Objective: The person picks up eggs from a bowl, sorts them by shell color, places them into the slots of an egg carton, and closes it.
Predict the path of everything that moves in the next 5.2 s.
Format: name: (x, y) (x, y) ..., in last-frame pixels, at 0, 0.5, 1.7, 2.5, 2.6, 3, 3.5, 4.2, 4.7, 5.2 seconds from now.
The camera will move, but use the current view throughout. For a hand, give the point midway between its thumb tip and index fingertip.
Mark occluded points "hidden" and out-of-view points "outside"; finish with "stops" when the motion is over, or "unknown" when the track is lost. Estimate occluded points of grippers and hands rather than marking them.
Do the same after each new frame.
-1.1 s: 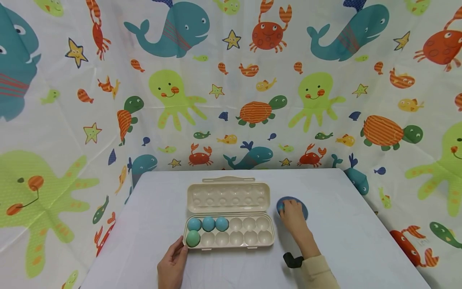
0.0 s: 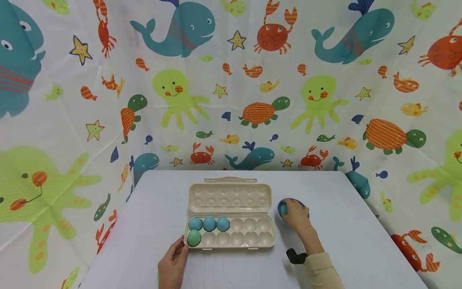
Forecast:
blue egg: (284, 209) (286, 202) (245, 213) (237, 223) stops
right hand: (280, 209) (282, 201) (235, 217) (230, 226) (229, 227) (228, 230) (230, 226) (236, 220) (248, 214) (263, 209)

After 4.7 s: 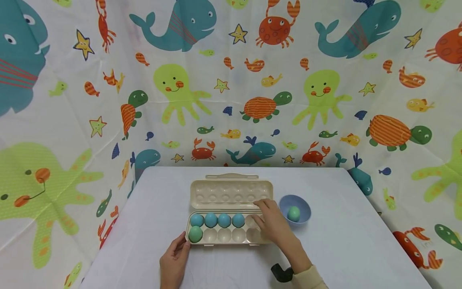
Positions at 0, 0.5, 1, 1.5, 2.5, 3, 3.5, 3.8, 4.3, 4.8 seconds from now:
green egg: (294, 214) (294, 214) (294, 214) (294, 214) (289, 207) (288, 208) (287, 199) (282, 195) (256, 203) (226, 218)
right hand: (249, 210) (264, 206) (273, 206) (280, 207) (285, 208) (283, 208) (283, 198) (278, 193) (250, 203) (218, 219)

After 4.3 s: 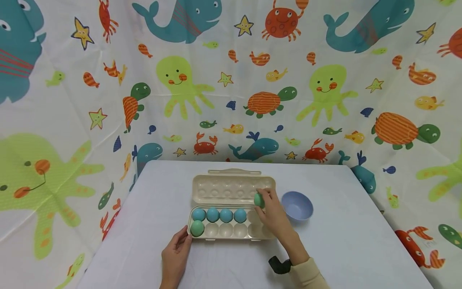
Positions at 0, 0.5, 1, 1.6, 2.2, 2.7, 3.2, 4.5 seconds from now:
green egg: (259, 200) (228, 215) (212, 229) stops
left hand: (184, 232) (184, 232) (184, 232) (184, 232) (184, 232) (184, 233) (184, 233) (180, 213)
right hand: (252, 199) (221, 215) (203, 228) (202, 232) (202, 230) (212, 213) (237, 185) (257, 182)

